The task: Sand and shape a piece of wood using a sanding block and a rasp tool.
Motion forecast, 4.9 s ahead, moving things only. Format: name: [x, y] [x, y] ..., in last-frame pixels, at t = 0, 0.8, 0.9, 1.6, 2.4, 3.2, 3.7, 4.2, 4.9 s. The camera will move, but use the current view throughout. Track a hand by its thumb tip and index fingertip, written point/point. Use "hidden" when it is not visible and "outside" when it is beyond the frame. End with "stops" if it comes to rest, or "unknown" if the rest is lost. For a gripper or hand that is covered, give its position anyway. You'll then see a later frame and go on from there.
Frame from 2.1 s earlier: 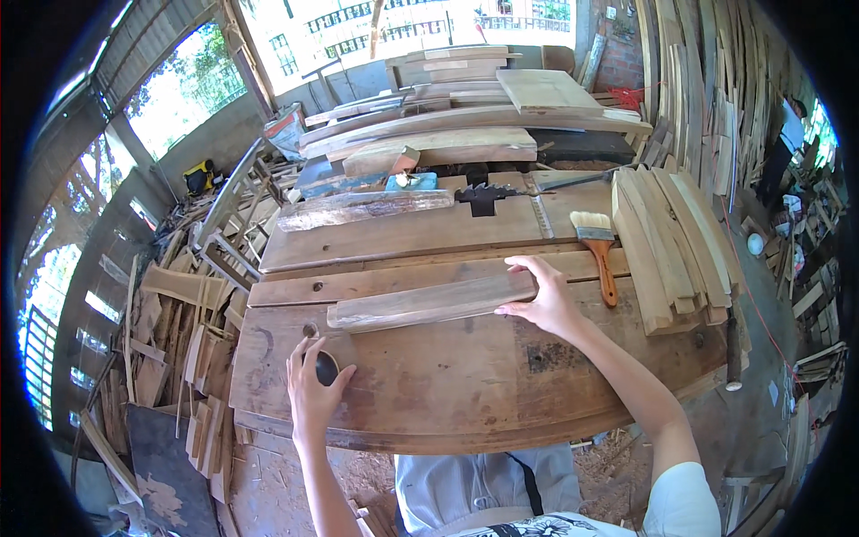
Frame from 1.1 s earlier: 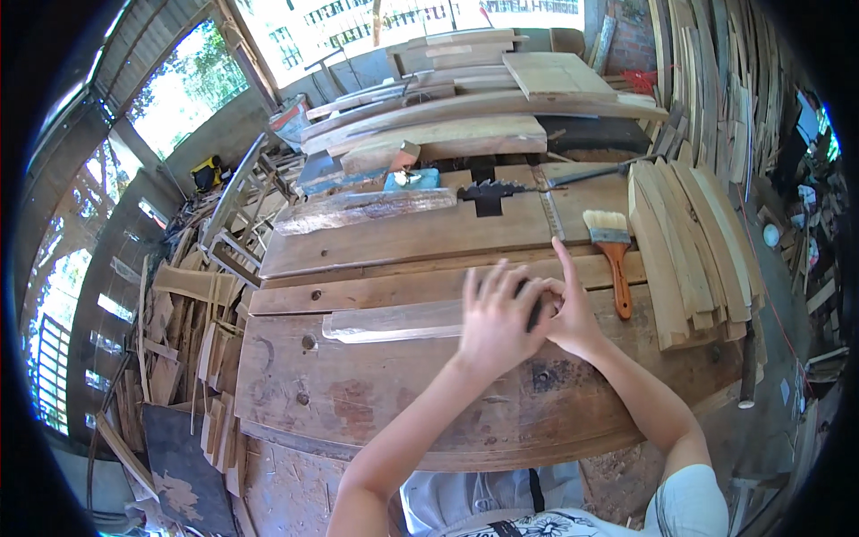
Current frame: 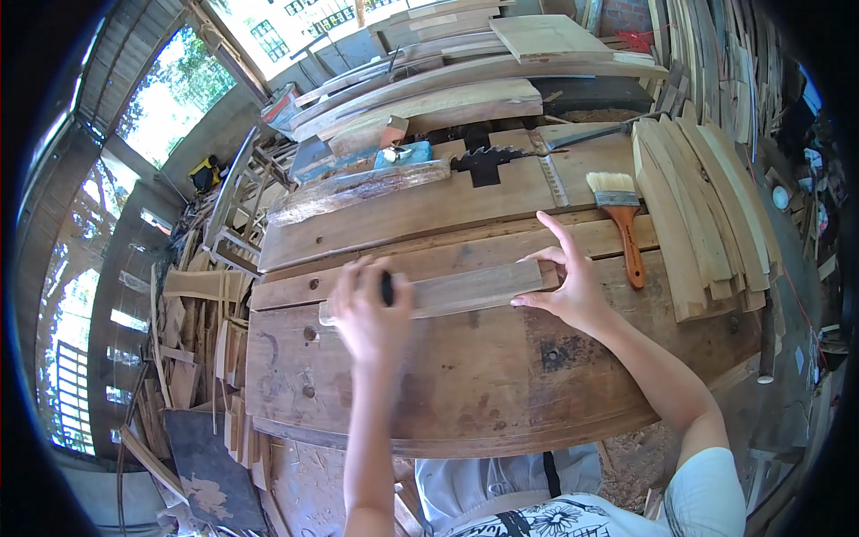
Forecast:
curved wooden slat with tenon ends: [440, 294] [432, 300] [435, 302] [429, 313] [608, 279] [657, 187] [657, 194] stops
round black and yellow sanding pad: [381, 289] [295, 331] [298, 330] [302, 331] [308, 333] [309, 334] [310, 335] [332, 249] [345, 229]
paintbrush with orange handle: [621, 217] [621, 217] [621, 217] [621, 217] [621, 217] [621, 217] [610, 213] [600, 202] [604, 198]
left hand: [393, 279]/[385, 265] [301, 323]/[294, 315] [303, 322]/[296, 314] unknown
right hand: [513, 307]/[545, 211] [513, 307]/[512, 260] [514, 309]/[512, 266] [457, 346]/[425, 305] [620, 329]/[635, 260] [661, 208]/[664, 172] [602, 243]/[608, 206] [606, 242]/[596, 210] [576, 240]/[568, 221]

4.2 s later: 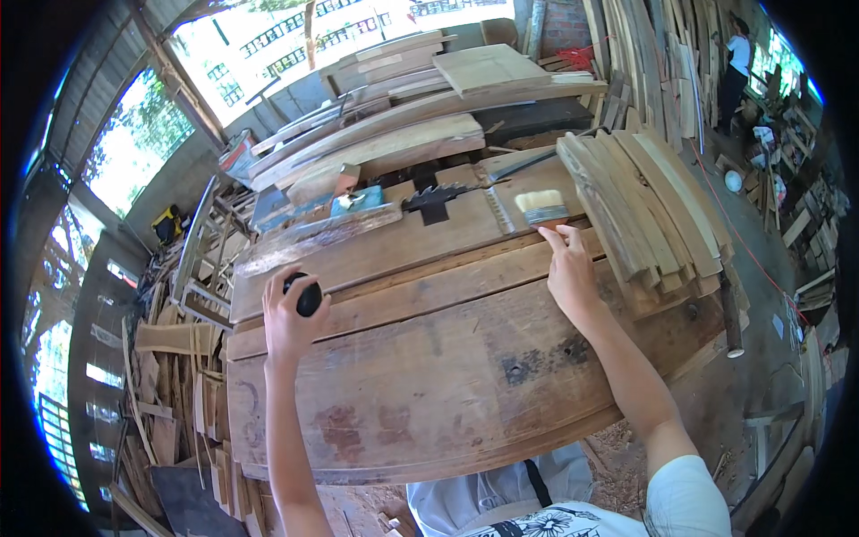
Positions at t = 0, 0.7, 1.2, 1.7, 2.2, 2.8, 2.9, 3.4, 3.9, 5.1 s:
curved wooden slat with tenon ends: [600, 199] [600, 199] [600, 199] [600, 199] [600, 199] [600, 199] [600, 199] [600, 199] [600, 199] [469, 338]
round black and yellow sanding pad: [302, 294] [311, 276] stops
long chisel with dark wooden handle: [523, 164] [523, 164] [527, 156] [491, 153] [493, 160] [504, 163] [495, 190] [528, 433] [648, 359] [620, 396]
left hand: [322, 300]/[313, 281] [480, 187]/[485, 168] [496, 170]/[491, 162] [479, 165]/[459, 184] [474, 170]/[481, 183] [426, 248]/[424, 274] [414, 298]/[410, 319] [407, 441]/[396, 439] [538, 243]/[514, 194] [470, 340]/[459, 356]
right hand: [558, 258]/[546, 230] [530, 261]/[520, 244] [522, 267]/[515, 247] [525, 261]/[517, 246] [526, 259]/[519, 248] [529, 230]/[528, 217] [534, 225]/[518, 228] [594, 408]/[530, 412] [632, 409]/[631, 418] [622, 425]/[605, 391]

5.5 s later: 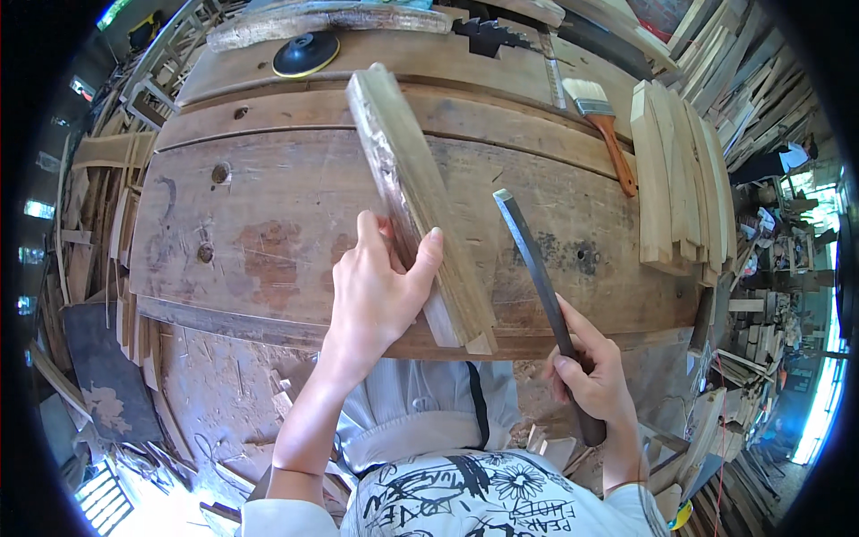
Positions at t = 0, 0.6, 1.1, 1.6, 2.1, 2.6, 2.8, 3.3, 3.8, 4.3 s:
curved wooden slat with tenon ends: [419, 208] [460, 214] [464, 227] [463, 229] [466, 224] [459, 210] [460, 208] [467, 214] [462, 223] [463, 222]
long chisel with dark wooden handle: [556, 320] [579, 375] [605, 383] [605, 386] [598, 361] [578, 318] [556, 283] [572, 304] [610, 392] [605, 375]
left hand: [435, 235]/[391, 238] [389, 91]/[371, 79] [403, 97]/[395, 89] [403, 95]/[395, 89] [407, 96]/[399, 89] [422, 96]/[415, 65] [430, 92]/[420, 63] [408, 79]/[406, 69] [400, 78]/[397, 72] [399, 80]/[401, 74]
right hand: [562, 365]/[557, 297] [585, 412]/[587, 375] [615, 422]/[612, 380] [619, 427]/[612, 383] [615, 408]/[602, 356] [597, 367]/[576, 308] [577, 330]/[554, 267] [587, 347]/[573, 292] [620, 434]/[615, 389] [613, 419]/[606, 370]

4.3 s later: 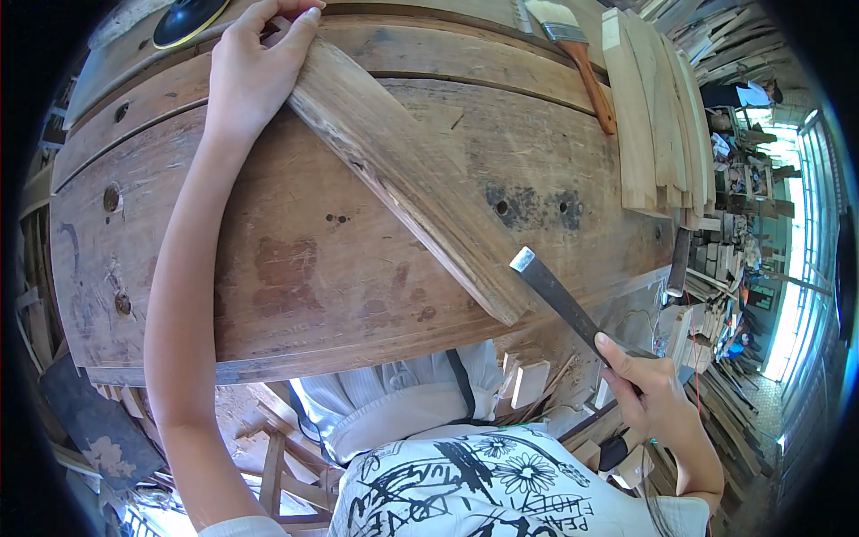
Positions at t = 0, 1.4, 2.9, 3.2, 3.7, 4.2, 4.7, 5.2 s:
curved wooden slat with tenon ends: [409, 177] [408, 157] [411, 161] [409, 165] stops
long chisel with dark wooden handle: [595, 337] [550, 230] [588, 318] [599, 350] [595, 351] [590, 349] [585, 347] [582, 355]
left hand: [308, 14]/[310, 8] [317, 19]/[327, 6] [264, 15]/outside [263, 11]/outside [266, 8]/outside [264, 8]/outside [260, 10]/outside [270, 12]/outside
right hand: [607, 381]/[598, 335] [580, 282]/[543, 209] [602, 358]/[592, 313] [612, 384]/[603, 351] [609, 388]/[599, 351] [605, 388]/[594, 348] [599, 383]/[590, 347] [594, 391]/[587, 355]

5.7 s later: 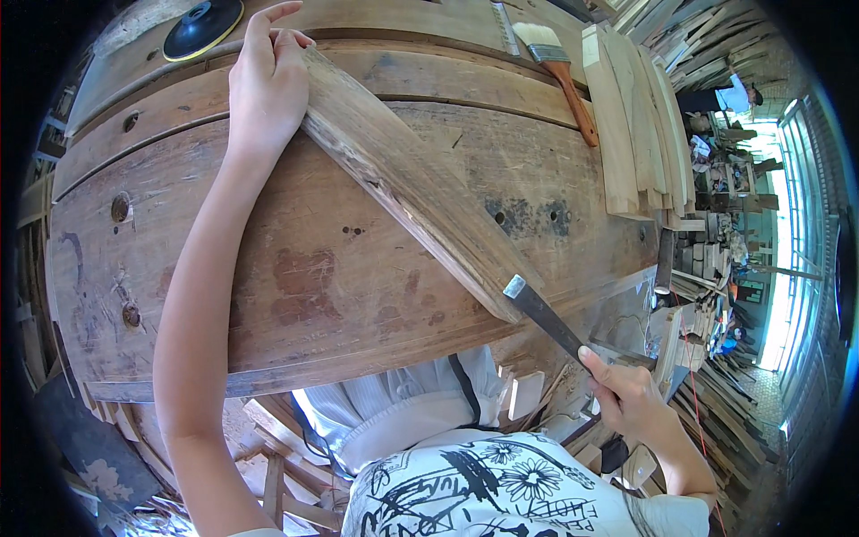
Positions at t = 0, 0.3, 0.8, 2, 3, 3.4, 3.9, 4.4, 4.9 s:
curved wooden slat with tenon ends: [413, 185] [406, 184] [408, 184] [413, 179] [414, 180] [412, 177] [394, 176] [395, 183] [400, 182]
long chisel with dark wooden handle: [578, 352] [582, 353] [574, 344] [547, 305] [469, 194] [438, 166] [579, 318] [583, 360] [569, 344]
left hand: [283, 30]/[295, 6] [273, 29]/[290, 3] [276, 30]/[295, 6] [290, 51]/[302, 12] [281, 18]/[304, 16] [273, 13]/[296, 18] [241, 14]/[286, 14] [241, 17]/[283, 14] [255, 20]/[288, 25]
right hand: [590, 384]/[581, 348] [593, 383]/[585, 349] [589, 382]/[578, 343] [570, 352]/[551, 298] [494, 244]/[458, 168] [462, 210]/[425, 137] [593, 352]/[580, 310] [598, 391]/[586, 358] [582, 378]/[571, 340]

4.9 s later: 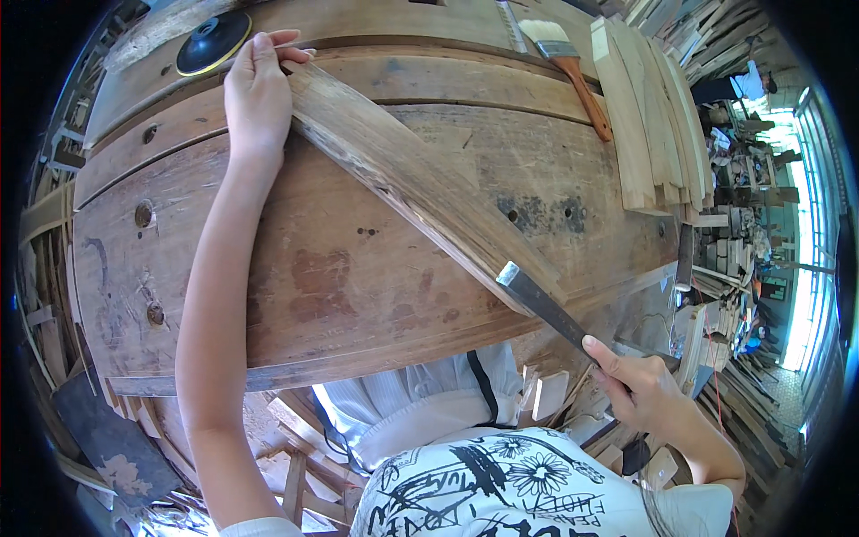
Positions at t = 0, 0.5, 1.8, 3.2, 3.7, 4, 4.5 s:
curved wooden slat with tenon ends: [413, 184] [418, 182] [418, 182] [400, 200] stops
long chisel with dark wooden handle: [582, 341] [535, 268] [727, 272] [645, 340] [639, 353] [637, 349] [636, 343]
left hand: [262, 36]/[295, 39] [280, 37]/[308, 44] [272, 36]/[306, 44] [259, 40]/[267, 33] [263, 38]/[258, 31] [260, 41]/[248, 33] [262, 43]/[247, 33]
right hand: [597, 377]/[584, 337] [564, 316]/[537, 255] [798, 414]/[825, 308] [740, 393]/[729, 385] [725, 415]/[718, 405] [721, 408]/[713, 401] [717, 401]/[710, 397]

